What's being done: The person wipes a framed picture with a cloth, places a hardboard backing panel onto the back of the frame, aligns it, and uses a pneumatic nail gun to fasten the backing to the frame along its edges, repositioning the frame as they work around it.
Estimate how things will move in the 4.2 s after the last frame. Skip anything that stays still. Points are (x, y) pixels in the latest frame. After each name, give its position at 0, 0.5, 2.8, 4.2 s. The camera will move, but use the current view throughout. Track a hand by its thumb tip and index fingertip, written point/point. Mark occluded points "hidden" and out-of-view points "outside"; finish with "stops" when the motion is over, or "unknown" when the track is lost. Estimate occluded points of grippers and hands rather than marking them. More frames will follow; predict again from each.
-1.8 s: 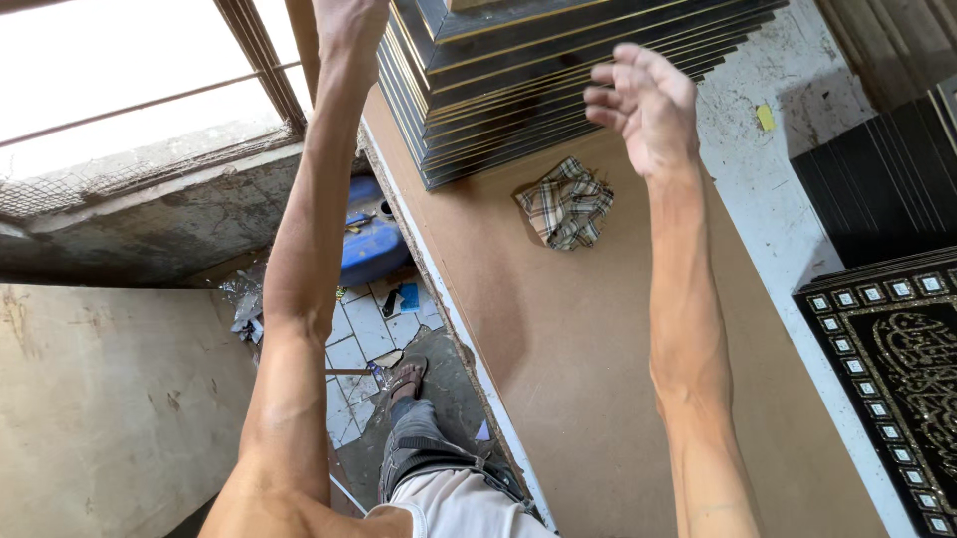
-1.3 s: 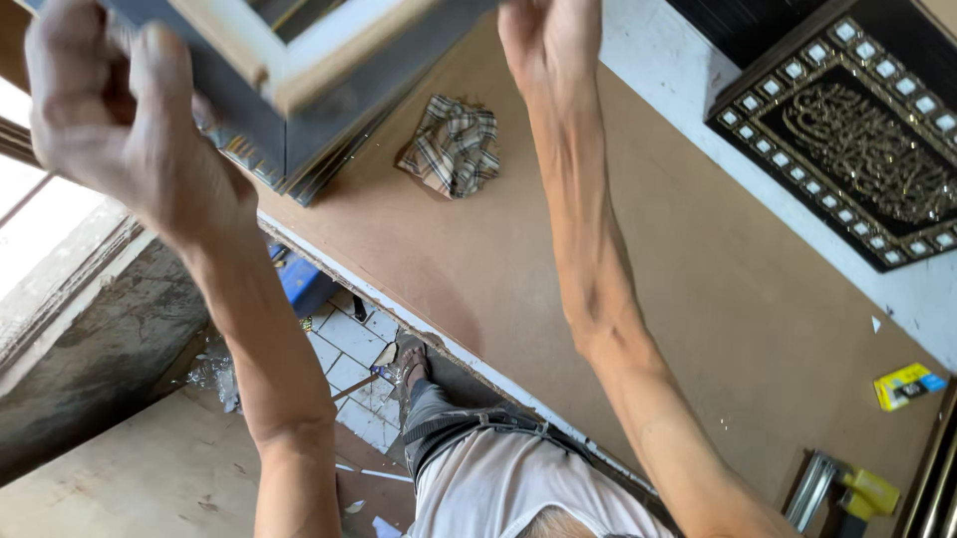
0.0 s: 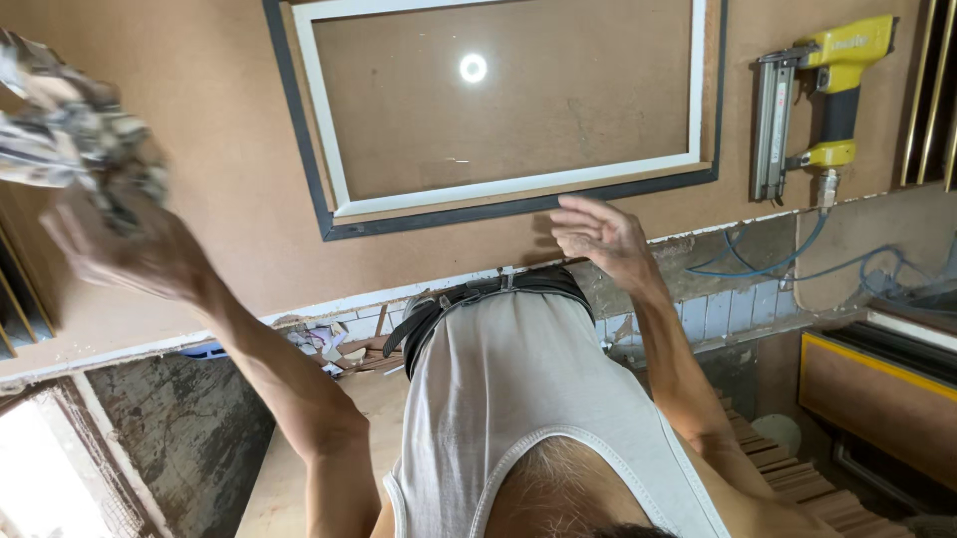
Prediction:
dark-edged picture frame with glass: (501, 97) (501, 97) hidden (521, 113)
plaid cloth: (78, 134) (650, 73) (370, 128) (586, 68)
left hand: (126, 164)/(111, 163) (319, 95)/(325, 76) unknown
right hand: (567, 235)/(563, 200) (631, 119)/(631, 88) (392, 170)/(365, 150) (574, 132)/(568, 49)

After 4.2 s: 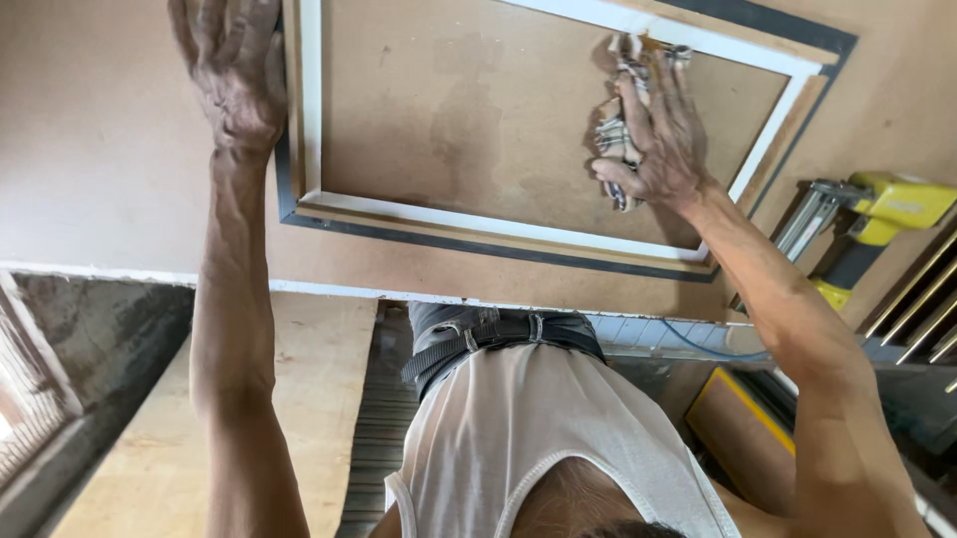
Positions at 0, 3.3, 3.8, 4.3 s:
dark-edged picture frame with glass: (546, 120) (561, 132) stops
plaid cloth: (631, 117) outside stops
left hand: (277, 27)/outside outside outside outside
right hand: (592, 172)/(622, 76) outside outside outside

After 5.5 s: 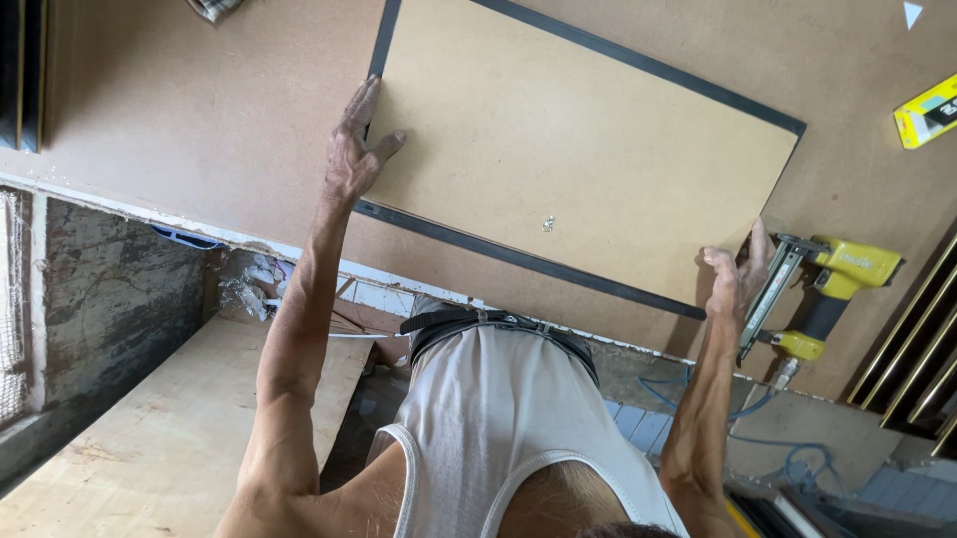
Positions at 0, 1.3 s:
dark-edged picture frame with glass: (571, 149) (560, 203)
hardboard panel with black calligraphy front: (573, 149) (551, 204)
left hand: (406, 137)/(373, 80) (393, 144)/(373, 102)
right hand: (712, 252)/(754, 211) (712, 273)/(753, 232)

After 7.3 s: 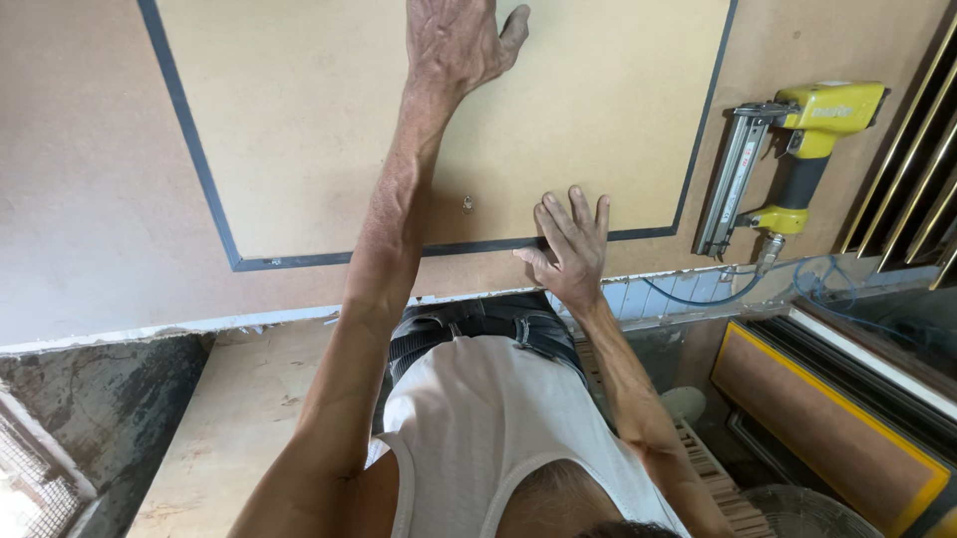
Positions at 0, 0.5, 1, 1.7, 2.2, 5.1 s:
yellow pneumatic nail gun: (792, 157) (792, 157) (837, 173) (636, 24) (627, 21) (716, 301)
right hand: (514, 254)/(538, 208) (702, 207)/(755, 176) (819, 212)/(838, 176) (610, 99)/(609, 45) (599, 100)/(599, 48) (691, 332)/(691, 290)

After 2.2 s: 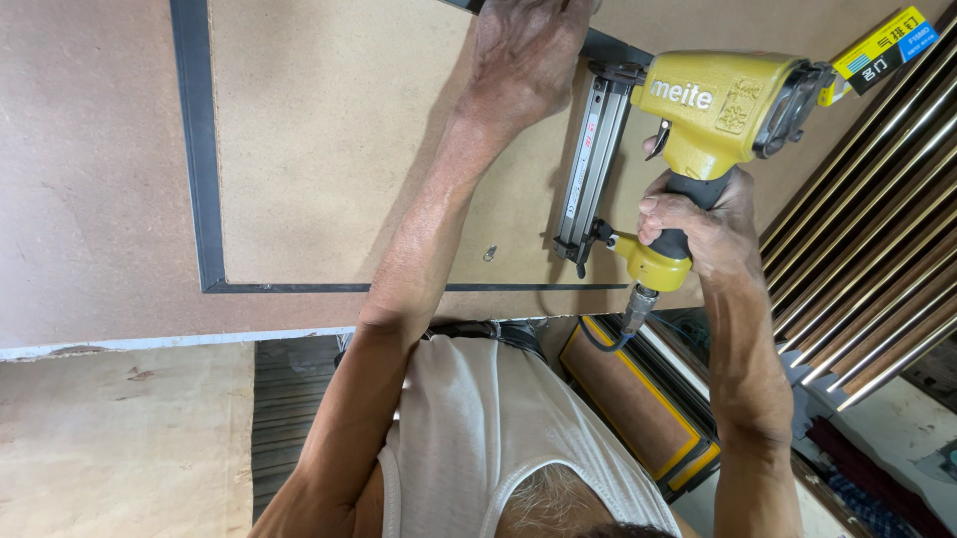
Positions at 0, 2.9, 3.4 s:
yellow pneumatic nail gun: (688, 149) (656, 361) (711, 278)
left hand: (555, 33)/outside (571, 227)/(582, 179) (609, 267)/(591, 287)
right hand: (645, 205)/(650, 154) (629, 378)/(635, 344) (679, 302)/(679, 288)

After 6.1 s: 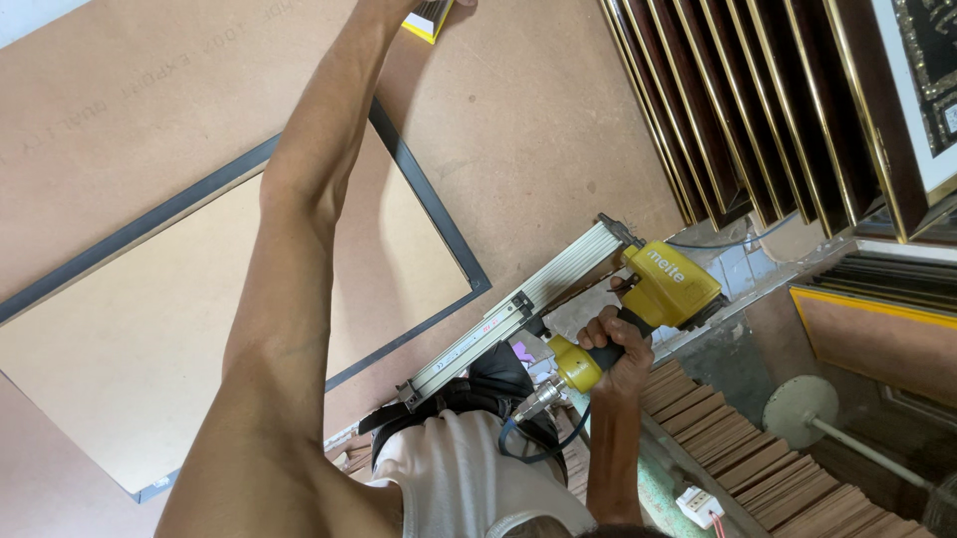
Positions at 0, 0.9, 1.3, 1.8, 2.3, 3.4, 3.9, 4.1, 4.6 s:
dark-edged picture frame with glass: (224, 306) (224, 306) (224, 306) (224, 306) (224, 306) (270, 278) (245, 300) (244, 300) (249, 278)
hardboard panel with black calligraphy front: (217, 311) (217, 311) (217, 311) (217, 311) (217, 311) (270, 279) (241, 303) (241, 303) (245, 280)
yellow pneumatic nail gun: (621, 299) (610, 294) (588, 297) (594, 298) (627, 265) (590, 137) stops
strip of metal nails: hidden (513, 193) (533, 238) (522, 270) hidden hidden hidden hidden hidden
right hand: (611, 326)/(616, 285) (604, 319)/(609, 301) (581, 320)/(582, 316) (585, 319)/(583, 275) (633, 286)/(615, 239) (509, 231)/(515, 185) (471, 225)/(477, 184) (467, 226)/(471, 185) (473, 206)/(491, 158)

